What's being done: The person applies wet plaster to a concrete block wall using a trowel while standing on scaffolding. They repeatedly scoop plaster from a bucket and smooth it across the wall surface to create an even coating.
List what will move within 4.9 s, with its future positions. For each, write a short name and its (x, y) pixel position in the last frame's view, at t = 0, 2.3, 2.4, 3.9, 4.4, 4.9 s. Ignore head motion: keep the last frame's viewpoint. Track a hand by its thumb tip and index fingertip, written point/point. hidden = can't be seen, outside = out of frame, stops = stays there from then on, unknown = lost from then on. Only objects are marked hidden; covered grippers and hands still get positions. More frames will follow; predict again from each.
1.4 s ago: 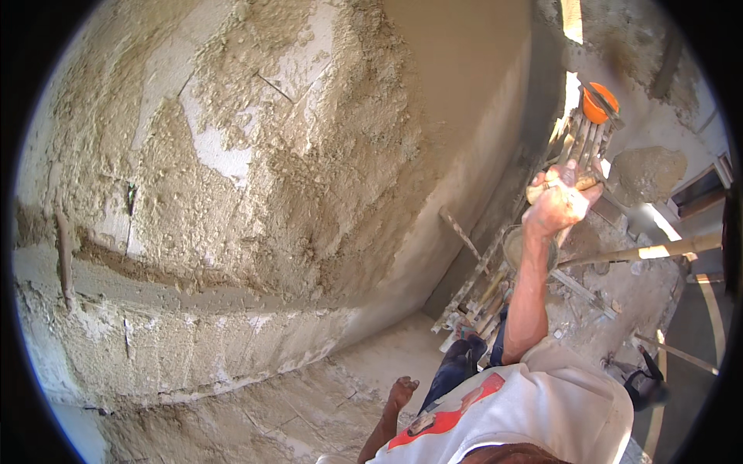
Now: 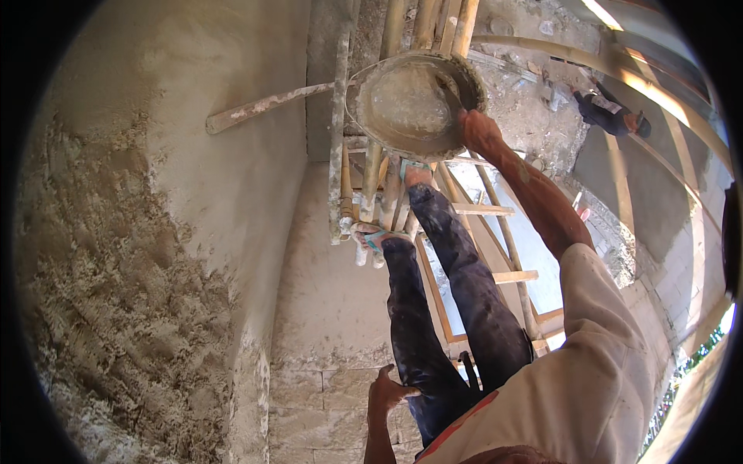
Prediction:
pointed steel trowel with wooden handle: (450, 100) (436, 193) (459, 161) (429, 115) (503, 428) outside
left hand: (412, 393)/(387, 368) (393, 359)/(376, 350) (397, 354)/(378, 345) (408, 329)/(375, 320) (369, 367)/(352, 357) (361, 372)/(357, 362)
right hand: (463, 126)/(466, 126) (464, 224)/(470, 208) (482, 195)/(489, 184) (443, 136)/(443, 124) (474, 420)/(457, 410) outside

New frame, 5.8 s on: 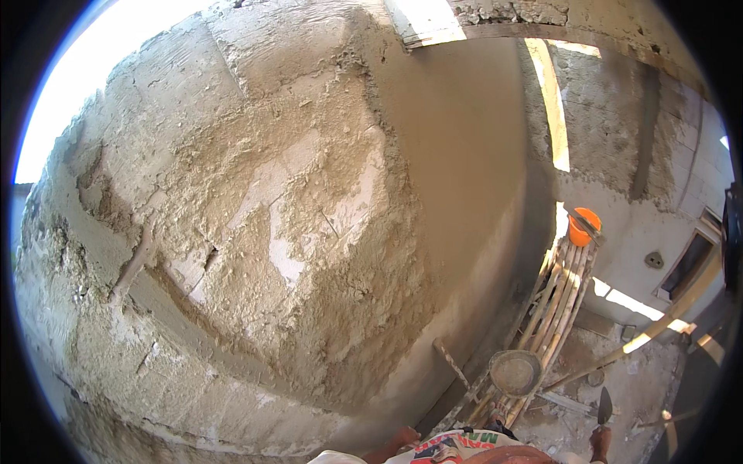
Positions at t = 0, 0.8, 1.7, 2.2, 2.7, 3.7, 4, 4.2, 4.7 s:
pointed steel trowel with wooden handle: (604, 412) (550, 384) (557, 442) (551, 441) (542, 436) (548, 425) (543, 425) (550, 424) (544, 428)
left hand: (420, 440)/(418, 435) (437, 434)/(433, 434) (453, 419)/(449, 419) (453, 416)/(451, 413) (436, 439)/(433, 431) (438, 434)/(437, 431) (437, 436)/(435, 435) (441, 435)/(439, 431) (441, 433)/(443, 427)
right hand: (596, 429)/(597, 431) (547, 404)/(552, 399) (548, 457)/(547, 457) (539, 456)/(537, 458) (536, 458)/(538, 459) (545, 443)/(544, 443) stops

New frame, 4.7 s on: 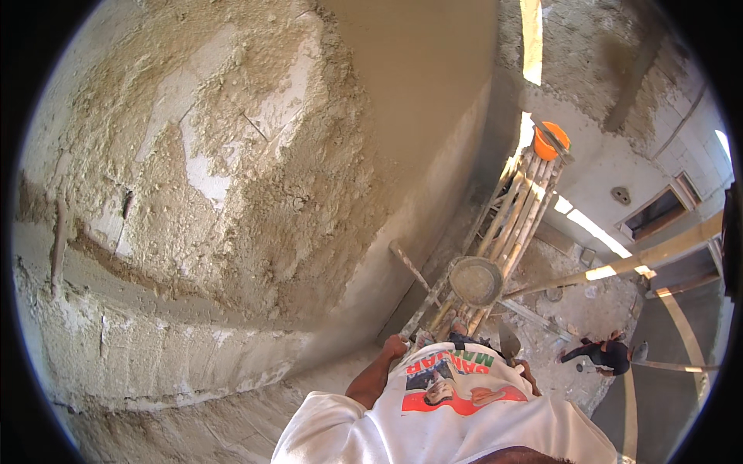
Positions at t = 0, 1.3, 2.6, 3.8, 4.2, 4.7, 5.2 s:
pointed steel trowel with wooden handle: (510, 346) (523, 343) (502, 293) (499, 285) (486, 295) (489, 290) (497, 292)
left hand: (407, 347)/(408, 340) (414, 354)/(413, 354) (433, 296)/(432, 301) (476, 263)/(474, 268) (476, 266)/(476, 269) stops
right hand: (508, 360)/(508, 366) (520, 358)/(522, 363) (508, 304)/(512, 303) (501, 295)/(504, 290) (487, 300)/(488, 301) (491, 295)/(485, 299) (501, 296)/(505, 293)

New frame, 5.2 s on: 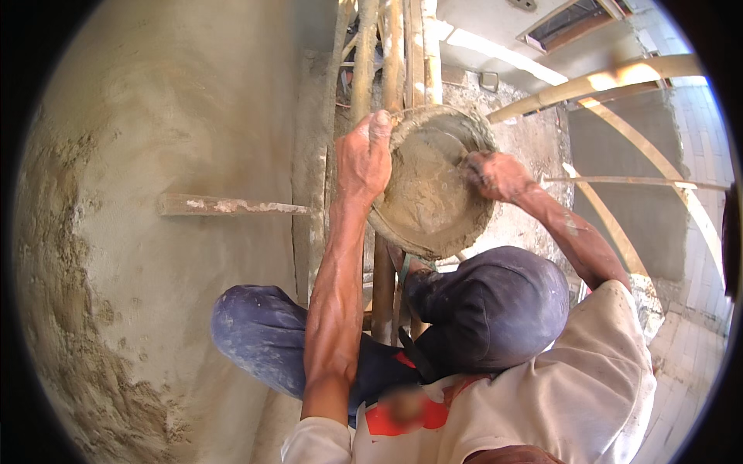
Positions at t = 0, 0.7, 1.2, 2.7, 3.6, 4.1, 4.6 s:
pointed steel trowel with wooden handle: (453, 171) (492, 153) (450, 221) (461, 189) (477, 155) (439, 187) (481, 141)
right hand: (469, 175)/(472, 165) (516, 162)/(521, 158) (466, 224)/(474, 230) (495, 193)/(491, 177) (506, 164)/(500, 146) (455, 198)/(455, 190) (508, 160)/(500, 142)

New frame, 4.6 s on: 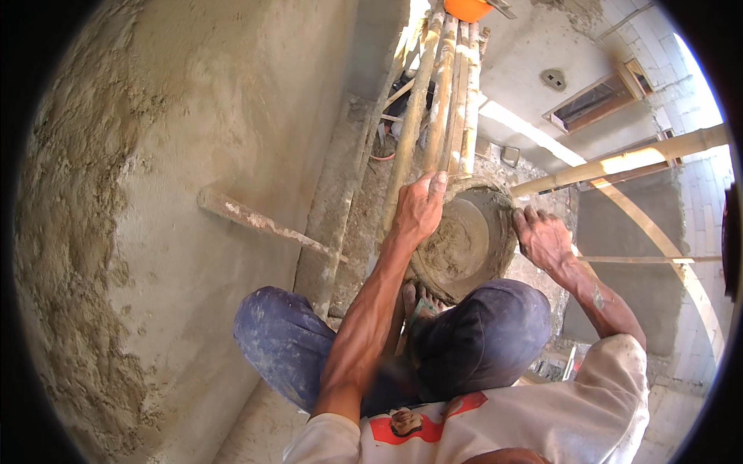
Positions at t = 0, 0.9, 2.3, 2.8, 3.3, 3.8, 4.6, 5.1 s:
pointed steel trowel with wooden handle: (502, 211) (459, 248) (470, 237) (460, 251) (444, 250) (482, 214) hidden (611, 380)
plaster-coated grey bucket: (460, 239) (488, 248) (451, 244) (467, 236) (469, 197) stops
left hand: (443, 173)/(437, 180) (441, 180)/(438, 184) (426, 176)/(421, 182) (460, 182)/(448, 185) (394, 175)/(383, 190) (344, 320)/(323, 323) outside outside
right hand: (522, 230)/(517, 214) (475, 267)/(473, 267) (494, 264)/(492, 250) (467, 266)/(463, 250) (470, 279)/(479, 281) (519, 258)/(516, 263) unknown

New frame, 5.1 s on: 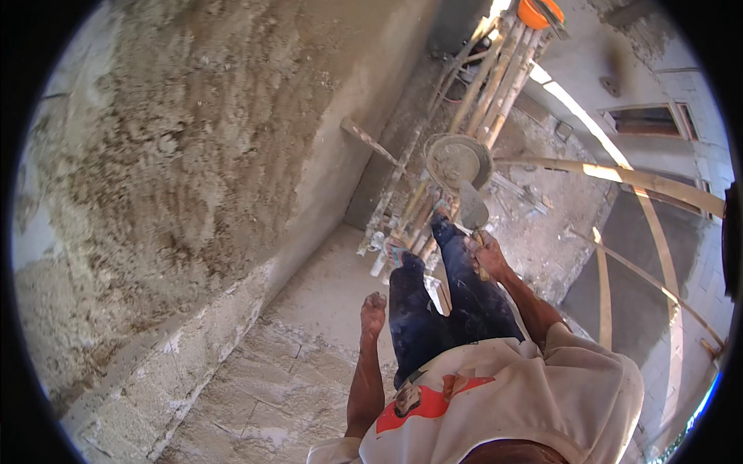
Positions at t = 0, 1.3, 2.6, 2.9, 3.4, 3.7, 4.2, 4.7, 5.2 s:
pointed steel trowel with wooden handle: (472, 211) (486, 189) (411, 188) hidden (269, 199) (398, 252) (383, 272) (368, 291) (697, 151)
plaster-coated grey bucket: (457, 164) (451, 165) (326, 278) (314, 310) (320, 313) (340, 293) (352, 281) (346, 295) (329, 332)
left hand: (379, 296)/(379, 301) (446, 193)/(439, 188) (328, 303)/(321, 301) (322, 336)/(313, 329) (322, 338)/(320, 339) (343, 324)/(331, 316) (351, 303)/(338, 286) (345, 324)/(331, 318) (330, 349)/(325, 349)
right hand: (468, 242)/(470, 243) (499, 209)/(502, 206) (444, 269)/(427, 267) unknown

